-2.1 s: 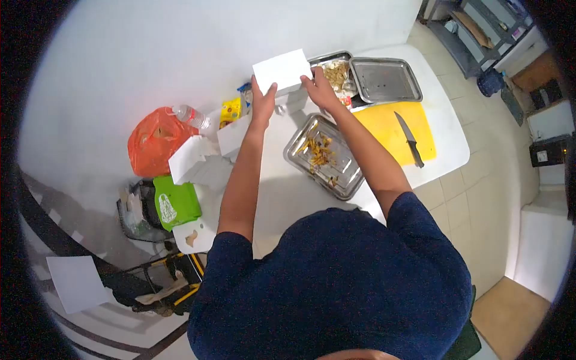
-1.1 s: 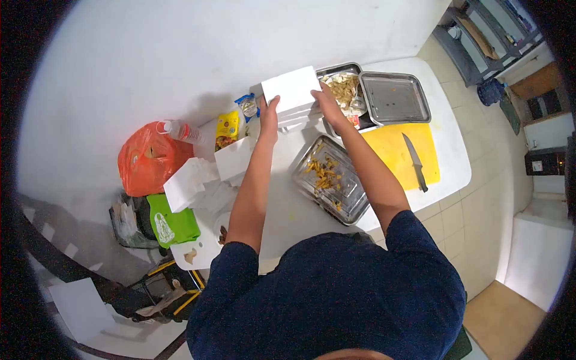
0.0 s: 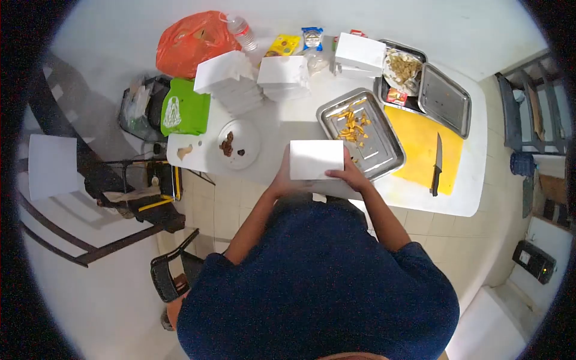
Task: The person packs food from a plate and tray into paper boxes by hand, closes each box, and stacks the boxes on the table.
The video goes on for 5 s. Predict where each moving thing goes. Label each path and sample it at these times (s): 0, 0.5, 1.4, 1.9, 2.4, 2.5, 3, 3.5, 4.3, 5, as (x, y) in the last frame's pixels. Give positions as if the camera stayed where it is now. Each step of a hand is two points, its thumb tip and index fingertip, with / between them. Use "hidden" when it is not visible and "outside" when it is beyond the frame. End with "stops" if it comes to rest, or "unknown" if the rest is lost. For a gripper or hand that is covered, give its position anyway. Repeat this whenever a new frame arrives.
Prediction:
white paper box: (317, 159) (284, 132) (215, 67) stops
white paper box: (315, 183) (284, 159) (205, 114) (210, 113) (222, 116) (230, 120) (251, 132) (288, 147) (303, 145) (302, 152)
left hand: (313, 182)/(297, 143) (273, 158)/(254, 134) (186, 121)/(181, 110) (191, 117)/(186, 105) (202, 120)/(198, 105) (208, 122)/(202, 106) (233, 159)/(223, 117) (274, 172)/(266, 134) (294, 168)/(287, 135) (290, 157)/(292, 140)
right hand: (327, 174)/(336, 146) (287, 140)/(292, 127) (209, 60)/(217, 61) (208, 57)/(223, 54) (244, 112)/(253, 104) (241, 120)/(249, 112) (260, 127)/(270, 118) (295, 164)/(297, 153) (305, 165)/(307, 159) (309, 163)/(306, 162)

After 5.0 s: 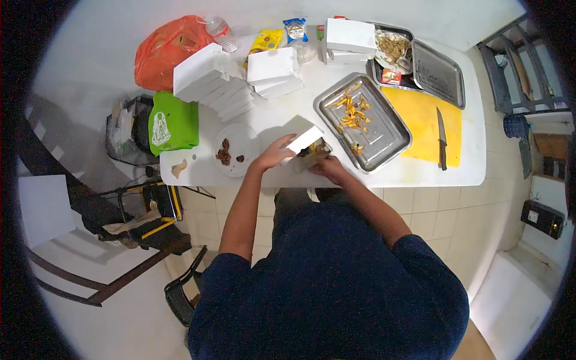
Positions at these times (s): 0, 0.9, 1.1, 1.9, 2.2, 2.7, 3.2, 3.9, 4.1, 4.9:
white paper box: (306, 148) (300, 143) (300, 142) (289, 140) (291, 142) (282, 145) (273, 143) stops
small dark piece of meat: (240, 158) (240, 158) (240, 158) (240, 158) (240, 158) (240, 158) (240, 158) (239, 158) (239, 157) (282, 147)
left hand: (296, 154)/(295, 136) (267, 116)/(260, 120) (271, 114)/(267, 117) (282, 160)/(261, 147) (279, 167)/(268, 156) (265, 166)/(263, 162) (259, 166)/(258, 167) (267, 168)/(263, 165) (268, 167)/(264, 164) (255, 158)/(247, 148)
right hand: (315, 157)/(311, 157) (316, 160)/(314, 167) (314, 162)/(311, 170) (306, 161)/(304, 169) (313, 160)/(315, 166) (306, 152)/(307, 147) (284, 157)/(286, 155) (235, 160)/(235, 156) (239, 161)/(236, 156) (281, 154)/(277, 143)

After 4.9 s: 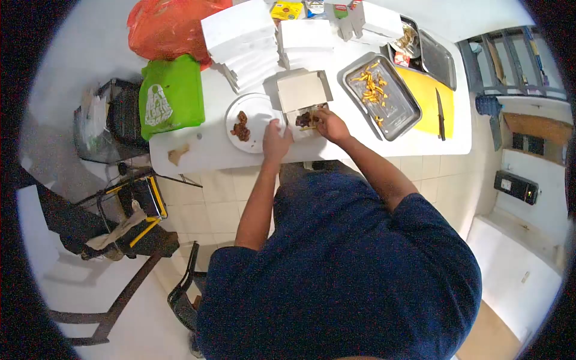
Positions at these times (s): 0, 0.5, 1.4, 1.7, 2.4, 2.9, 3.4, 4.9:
white paper box: (304, 110) (313, 111) (315, 118) (312, 121) (314, 121) (319, 117) stops
small dark piece of meat: (315, 118) (325, 111) hidden hidden hidden hidden hidden hidden
left hand: (289, 130)/(277, 120) (292, 101)/(287, 86) (289, 125)/(299, 110) (306, 142)/(300, 118) (299, 132)/(292, 122) (307, 127)/(296, 124) (310, 126)/(299, 129) (305, 136)/(294, 129)
right hand: (320, 125)/(315, 113) (336, 101)/(341, 88) (341, 130)/(337, 112) (333, 141)/(335, 118) (333, 132)/(338, 127) (339, 124)/(341, 124) stops

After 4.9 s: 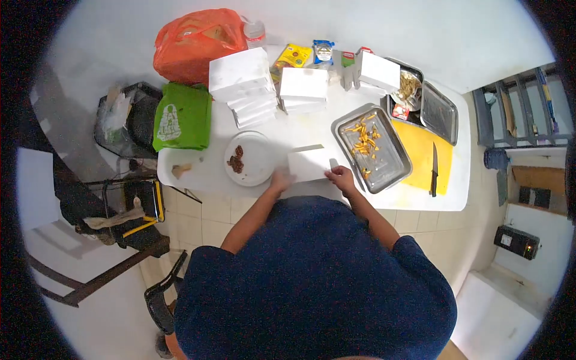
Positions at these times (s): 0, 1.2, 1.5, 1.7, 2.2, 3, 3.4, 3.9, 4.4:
white paper box: (309, 165) (310, 163) (310, 163) (308, 160) (276, 124) (378, 85) (382, 65) (385, 66) (347, 117)
white paper box: (379, 72) (379, 72) (379, 72) (379, 72) (379, 72) (379, 72) (379, 72) (383, 81) (349, 140)
left hand: (294, 177)/(286, 169) (296, 174)/(289, 169) (297, 173)/(288, 166) (294, 172)/(289, 163) (260, 147)/(246, 128) (363, 93)/(352, 74) (373, 66)/(360, 56) (378, 69)/(368, 56) (340, 137)/(319, 105)
right hand: (325, 173)/(330, 173) (326, 171)/(333, 166) (327, 171)/(332, 166) (323, 170)/(330, 166) (304, 135)/(310, 130) (397, 108)/(397, 110) (399, 79)/(402, 81) (397, 83)/(401, 80) (367, 129)/(370, 115)

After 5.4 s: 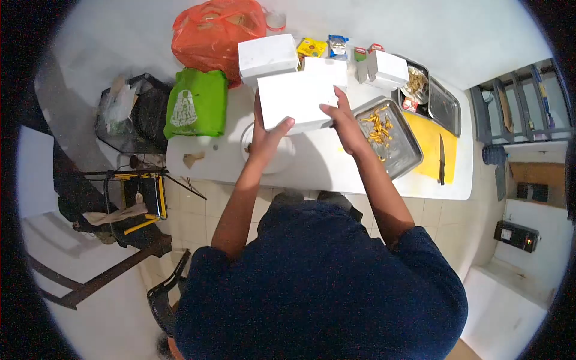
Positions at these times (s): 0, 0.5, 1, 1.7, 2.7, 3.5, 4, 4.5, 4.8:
white paper box: (267, 56) (267, 56) (267, 56) (267, 56) (267, 56) (271, 69) (267, 69) (277, 80) (306, 122)
white paper box: (298, 99) (307, 80) (310, 72) (273, 46) (267, 47) (268, 45) (265, 46) (275, 55) (307, 95)
white paper box: (303, 128) (311, 111) (319, 100) (271, 81) (203, 95) (221, 49) (224, 50) (230, 56) (261, 86)
white paper box: (270, 78) (270, 78) (270, 78) (270, 78) (270, 78) (274, 81) (270, 82) (278, 92) (307, 130)
left hand: (291, 121)/(270, 95) (295, 102)/(277, 80) (305, 98)/(278, 70) (261, 75)/(241, 59) (202, 107)/(195, 104) (206, 67)/(218, 54) (210, 67)/(228, 56) (213, 74)/(235, 62) (241, 106)/(261, 94)
right hand: (325, 107)/(331, 88) (336, 91)/(343, 76) (338, 82)/(346, 67) (303, 48)/(301, 47) (285, 42)/(291, 47) (291, 30)/(282, 40) (286, 30)/(276, 41) (300, 41)/(292, 49) (336, 86)/(330, 88)

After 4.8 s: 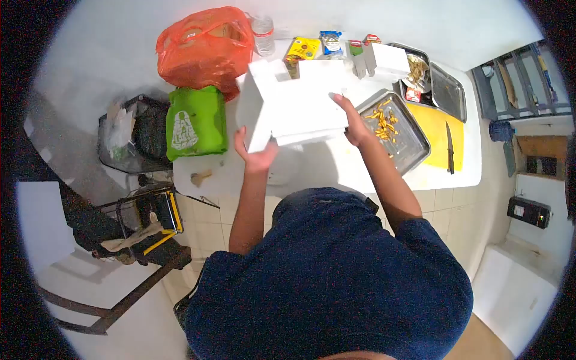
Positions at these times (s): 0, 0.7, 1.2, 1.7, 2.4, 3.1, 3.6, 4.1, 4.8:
white paper box: (309, 135) (341, 144) (336, 146) (329, 140) (335, 144) (263, 90) (269, 93) stops
white paper box: (306, 108) (340, 125) (337, 129) (330, 123) (334, 118) (265, 71) (265, 75) stops
white paper box: (256, 105) (310, 121) (301, 132) (293, 126) (306, 130) (228, 76) (229, 87) (321, 134) (361, 169)
white paper box: (311, 141) (339, 149) (335, 150) (328, 144) (325, 136) (322, 129) stops
left hand: (239, 129)/(258, 111) (297, 136)/(303, 129) (294, 146)/(301, 136) (286, 138)/(293, 129) (299, 139)/(304, 130) (218, 92)/(225, 82) (231, 103)/(230, 96) (312, 146)/(312, 139) (361, 187)/(336, 159)
right hand: (336, 96)/(329, 96) (356, 123)/(348, 122) (351, 126)/(350, 126) (344, 121)/(347, 121) (348, 125)/(350, 122) (273, 66)/(288, 62) (290, 74)/(304, 65) (360, 125)/(346, 122) (381, 168)/(374, 167)

